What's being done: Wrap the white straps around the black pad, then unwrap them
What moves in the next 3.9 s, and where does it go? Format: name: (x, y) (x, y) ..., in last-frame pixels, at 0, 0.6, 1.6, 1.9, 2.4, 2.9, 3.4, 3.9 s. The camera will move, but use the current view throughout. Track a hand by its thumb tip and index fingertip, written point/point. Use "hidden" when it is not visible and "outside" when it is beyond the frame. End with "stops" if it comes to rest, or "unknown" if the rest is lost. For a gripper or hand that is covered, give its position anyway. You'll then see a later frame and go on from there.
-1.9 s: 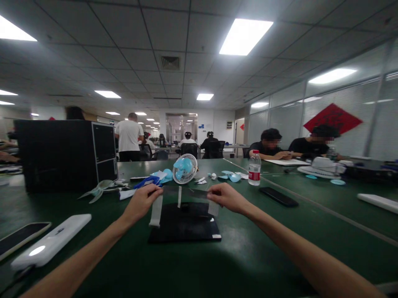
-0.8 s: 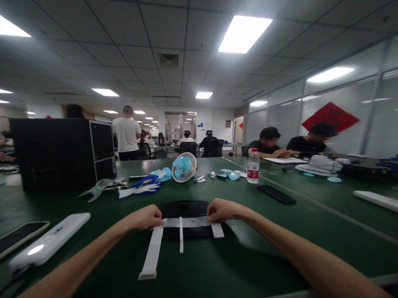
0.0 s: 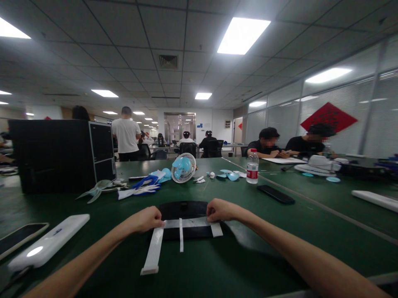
left hand: (165, 223)/(160, 229) (166, 225)/(181, 225) (168, 224)/(179, 228) (167, 225)/(179, 227) (166, 227)/(173, 233) (161, 229)/(162, 230) (161, 211)/(159, 214) (147, 211)/(145, 213)
right hand: (210, 221)/(208, 218) (210, 223)/(209, 221) (185, 248)/(178, 244) (184, 248)/(178, 242) (189, 239)/(182, 230) (209, 227)/(212, 232) (199, 216)/(194, 208) (186, 208)/(184, 204)

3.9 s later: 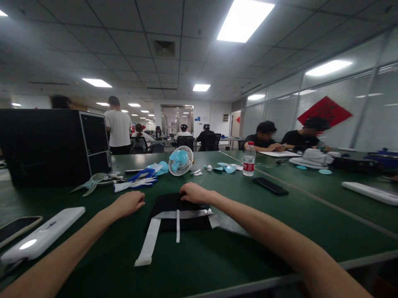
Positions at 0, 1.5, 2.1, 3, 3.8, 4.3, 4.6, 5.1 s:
black glossy pad: (180, 212) (250, 193) (250, 193) (250, 193) (249, 193) (243, 176) (214, 202) (191, 221)
strip with white straps: (178, 214) (238, 189) (236, 182) (211, 178) stops
left hand: (144, 203)/(141, 204) (144, 206)/(143, 205) (145, 207)/(143, 205) (145, 206)/(143, 205) (145, 207)/(144, 205) (145, 207)/(144, 205) (146, 206)/(144, 205) (169, 213)/(169, 198)
right hand: (182, 200)/(181, 196) (248, 198)/(259, 201) (248, 186)/(254, 188) (214, 182)/(214, 182) (250, 186)/(250, 183) (248, 167)/(251, 166) (214, 186)/(214, 184) (190, 203)/(189, 201)

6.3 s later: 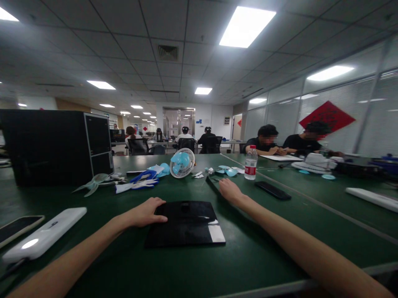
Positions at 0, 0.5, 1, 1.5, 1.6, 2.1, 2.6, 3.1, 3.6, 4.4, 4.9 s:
strip with white straps: (215, 182) (220, 178) (222, 169) (186, 180) (181, 184) (185, 216) (183, 225) (183, 225) (181, 227) (180, 228) (182, 226)
left hand: (167, 219)/(167, 203) (166, 219)/(166, 203) (165, 219)/(167, 202) (161, 183)/(162, 180) (162, 183)/(162, 185) (168, 212)/(159, 219) (165, 228)/(157, 233) (167, 230)/(174, 227) (169, 229)/(181, 232) (167, 229)/(181, 232) (165, 231)/(173, 235)
right hand: (220, 189)/(221, 188) (232, 181)/(229, 181) (238, 171)/(235, 172) (213, 181)/(212, 182) (209, 184)/(208, 185) (215, 215)/(219, 215) (212, 220)/(212, 221) (212, 224)/(212, 220) (195, 234)/(180, 233) (192, 237)/(179, 234) (201, 233)/(190, 235)

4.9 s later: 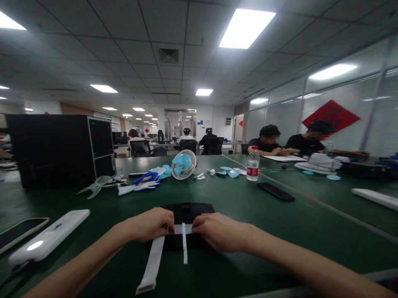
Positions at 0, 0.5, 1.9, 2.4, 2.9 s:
left hand: (168, 233)/(175, 238) (165, 232)/(167, 234) (164, 233)/(169, 232) (157, 209)/(156, 211) (149, 213)/(150, 211)
right hand: (204, 235)/(192, 238) (210, 235)/(202, 235) (207, 234)/(201, 233) (190, 213)/(185, 205) (188, 208)/(186, 206)

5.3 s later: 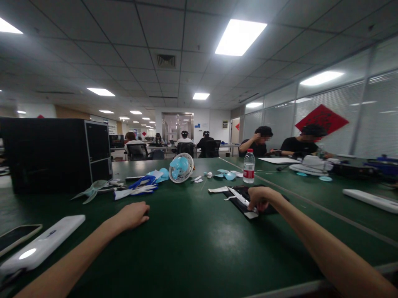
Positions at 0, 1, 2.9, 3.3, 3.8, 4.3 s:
black glossy pad: (250, 200) (250, 200) hidden (225, 214) (193, 221) (186, 222)
left hand: (148, 219)/(148, 215) (148, 219)/(148, 215) (149, 218)/(149, 215) (149, 218)/(149, 215) (167, 218)/(167, 207) (168, 221)/(167, 205)

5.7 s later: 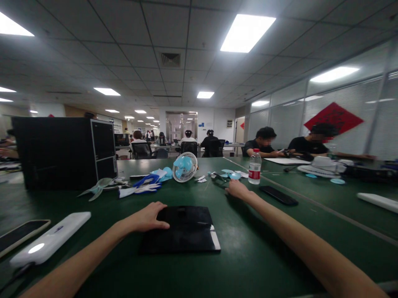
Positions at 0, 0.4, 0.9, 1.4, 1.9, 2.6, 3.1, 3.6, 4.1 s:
strip with white straps: hidden (222, 173) (203, 177) (179, 197) (181, 196) (178, 238) stops
left hand: (169, 226)/(168, 206) (168, 226)/(168, 206) (167, 212)/(165, 196) (163, 189)/(164, 195) (165, 189)/(163, 198) (162, 231)/(152, 236) (162, 234)/(153, 238) (160, 234)/(156, 236) (162, 233)/(170, 236)

